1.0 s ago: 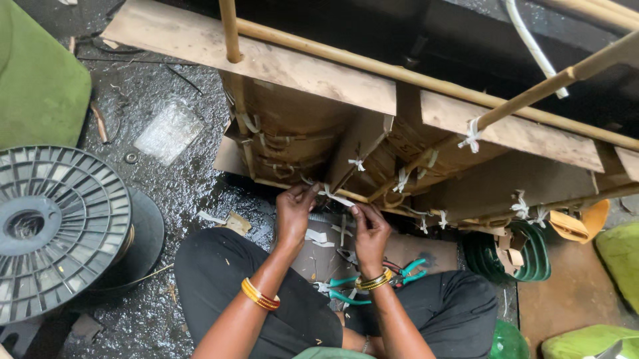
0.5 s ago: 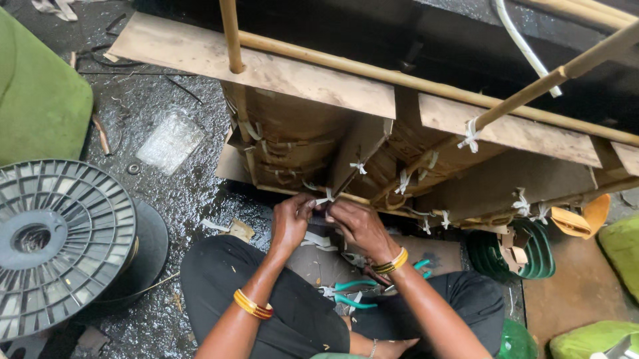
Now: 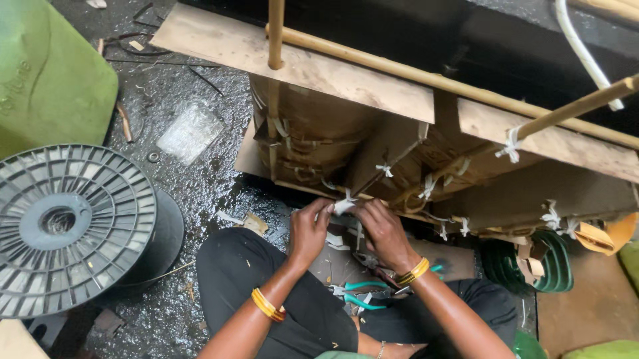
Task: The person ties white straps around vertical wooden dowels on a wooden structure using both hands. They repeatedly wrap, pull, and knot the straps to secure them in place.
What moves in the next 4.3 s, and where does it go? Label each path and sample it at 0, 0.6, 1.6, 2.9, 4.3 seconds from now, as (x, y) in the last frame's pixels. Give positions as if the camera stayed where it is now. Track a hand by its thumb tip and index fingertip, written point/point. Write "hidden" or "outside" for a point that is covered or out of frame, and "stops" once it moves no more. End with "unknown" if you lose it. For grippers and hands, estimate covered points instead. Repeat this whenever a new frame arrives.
white strap: (343, 205) (343, 207) (343, 210) (347, 209) (334, 226)
teal-handled cutters: (354, 293) (354, 293) (354, 293) (348, 291) (362, 215)
left hand: (329, 209)/(332, 209) (330, 202)/(330, 196) (330, 214)/(332, 210) (355, 213)/(337, 201) (347, 199)/(349, 206)
right hand: (365, 228)/(353, 209) (349, 218)/(347, 209) (353, 233)/(354, 223) (356, 304)/(346, 282) (355, 224)/(360, 203)

